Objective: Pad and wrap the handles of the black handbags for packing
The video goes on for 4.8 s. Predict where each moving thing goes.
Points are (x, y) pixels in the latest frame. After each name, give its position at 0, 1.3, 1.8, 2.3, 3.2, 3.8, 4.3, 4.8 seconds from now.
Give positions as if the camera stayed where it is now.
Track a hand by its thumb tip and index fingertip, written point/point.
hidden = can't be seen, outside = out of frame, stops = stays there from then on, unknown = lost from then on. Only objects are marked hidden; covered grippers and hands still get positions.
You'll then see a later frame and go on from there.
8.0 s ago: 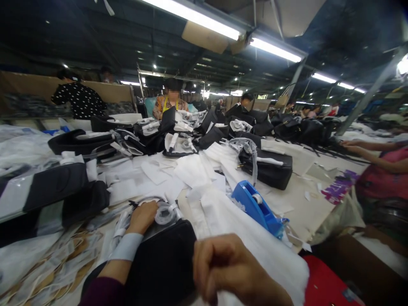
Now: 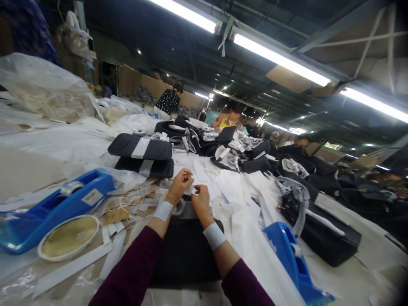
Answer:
translucent plastic wrapping strip: (191, 188) (195, 242) (186, 254) (186, 288) outside (188, 248) (186, 246) (188, 242)
left hand: (195, 180)/(191, 177) (194, 194)/(194, 198) (202, 187)/(203, 190) (187, 248)/(199, 240) (191, 258)/(200, 236) (188, 254)/(196, 243) (174, 260)/(184, 252) (180, 264)/(190, 249)
right hand: (195, 196)/(195, 189) (199, 224)/(190, 229) (190, 255)/(183, 256) (200, 273)/(186, 270) outside (196, 230)/(193, 239) (195, 224)/(192, 229) (194, 224)/(193, 226)

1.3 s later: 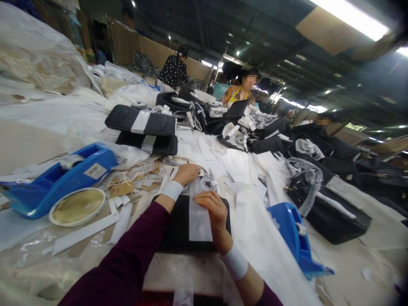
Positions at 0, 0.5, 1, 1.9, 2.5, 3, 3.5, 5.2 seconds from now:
translucent plastic wrapping strip: (199, 217) (190, 227) (189, 256) (187, 271) (191, 223) (190, 220) (191, 217) (197, 216)
left hand: (198, 171)/(198, 176) (207, 165)/(207, 168) (190, 222)/(202, 215) (195, 231)/(204, 212) (191, 227)/(200, 218) (177, 231)/(187, 225) (183, 235)/(193, 222) (189, 239)/(201, 221)
right hand: (202, 201)/(194, 206) (194, 228)/(186, 228) (203, 244)/(190, 241) outside (200, 207)/(196, 215) (199, 201)/(195, 205) (198, 201)/(197, 202) (357, 298)/(353, 304)

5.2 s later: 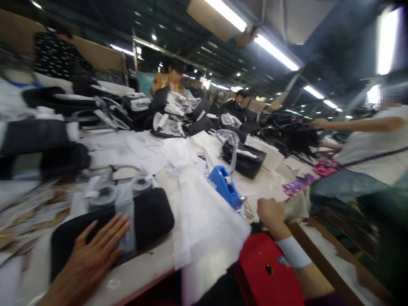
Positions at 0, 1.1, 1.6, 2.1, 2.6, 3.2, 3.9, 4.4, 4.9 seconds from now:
translucent plastic wrapping strip: (125, 221) (71, 232) (75, 235) (85, 230) (93, 215) (98, 213) (121, 211) (120, 214) (119, 218)
piece of clear tape: (255, 207) (108, 209) (115, 210) (115, 210) (117, 193) hidden hidden hidden hidden
piece of clear tape: hidden hidden hidden hidden hidden hidden hidden (239, 188) (246, 209)
right hand: (255, 205)/(253, 210) (113, 211)/(121, 211) (127, 204)/(128, 208) (119, 206)/(123, 204) (125, 189)/(123, 191) (128, 193)/(124, 187) (218, 174)/(215, 170) (242, 189)/(242, 185) (247, 207)/(247, 210)

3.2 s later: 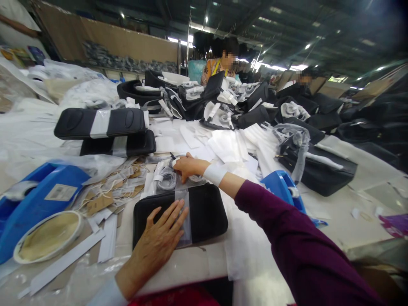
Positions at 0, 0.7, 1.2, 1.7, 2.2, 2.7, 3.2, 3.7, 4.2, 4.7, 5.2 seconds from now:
black handbag with wrapped handles: (180, 212) (179, 209) (177, 211) (176, 213) (180, 218) (178, 216) (176, 216) (174, 217) (176, 218) (175, 233) (176, 233)
translucent plastic wrapping strip: (183, 212) (185, 206) (184, 208) (184, 211) (184, 220) (182, 220) (181, 215) (178, 213) (179, 227) stops
piece of clear tape: hidden hidden (321, 209) (333, 243) (179, 199) (174, 198) (178, 188) hidden hidden hidden hidden
right hand: (184, 181)/(181, 174) (292, 184)/(285, 178) (330, 214)/(325, 207) (334, 240)/(337, 246) (181, 196)/(186, 200) (173, 195)/(176, 194) (176, 190)/(173, 180) (199, 176)/(210, 161) (205, 189)/(206, 184) (209, 202)/(209, 195) (147, 184)/(137, 186)

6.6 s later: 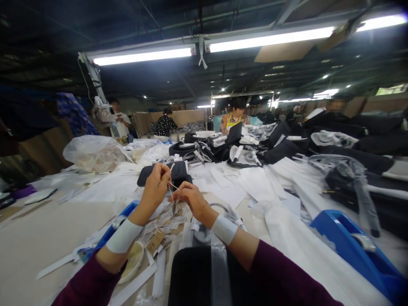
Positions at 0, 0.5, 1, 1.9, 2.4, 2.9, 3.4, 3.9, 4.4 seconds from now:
black handbag with wrapped handles: (215, 270) (215, 270) (226, 266) (231, 257) (236, 268) stops
brown hang tag with string: (176, 207) (225, 197) (230, 192) (227, 196) (234, 202) (231, 202) (222, 197) (216, 203) (218, 203)
left hand: (169, 172)/(168, 174) (196, 170)/(190, 170) (220, 210)/(220, 213) (221, 210)/(222, 212) (224, 203)/(219, 201) (229, 203)/(224, 203) (227, 202)/(219, 200) (213, 202)/(209, 197) (214, 203)/(215, 200)
right hand: (179, 194)/(181, 194) (211, 181)/(214, 184) (225, 191)/(225, 191) (229, 205)/(221, 203) (223, 187)/(223, 195) (228, 198)/(227, 199) (225, 199)/(222, 196) (221, 203)/(217, 199) (223, 204)/(217, 199)

